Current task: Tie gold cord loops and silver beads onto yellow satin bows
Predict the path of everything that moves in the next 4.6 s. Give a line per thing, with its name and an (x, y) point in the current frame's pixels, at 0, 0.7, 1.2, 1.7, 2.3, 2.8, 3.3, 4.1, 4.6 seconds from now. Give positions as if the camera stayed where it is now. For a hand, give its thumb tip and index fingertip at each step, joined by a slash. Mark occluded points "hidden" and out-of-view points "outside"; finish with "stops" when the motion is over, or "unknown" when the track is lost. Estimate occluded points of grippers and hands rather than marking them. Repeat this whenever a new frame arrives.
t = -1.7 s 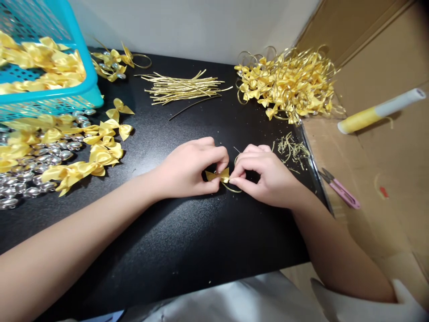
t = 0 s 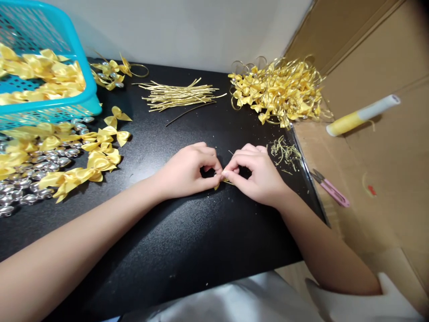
yellow satin bow with gold cord loop: (221, 181) (219, 173) (223, 171) stops
pink thread snips: (330, 188) (330, 188) (329, 188) (294, 180) (245, 171) (243, 171) (241, 170) (250, 172) (243, 172)
left hand: (221, 178)/(218, 180) (218, 174)/(215, 179) (220, 167)/(217, 172) (223, 173)/(229, 172) stops
right hand: (223, 172)/(228, 179) (288, 166)/(293, 159) (322, 188)/(323, 184) (298, 179)/(293, 184) (241, 172)/(246, 177) (240, 171)/(246, 176) (238, 169)/(247, 176) (246, 171)/(252, 177) (241, 170)/(247, 176)

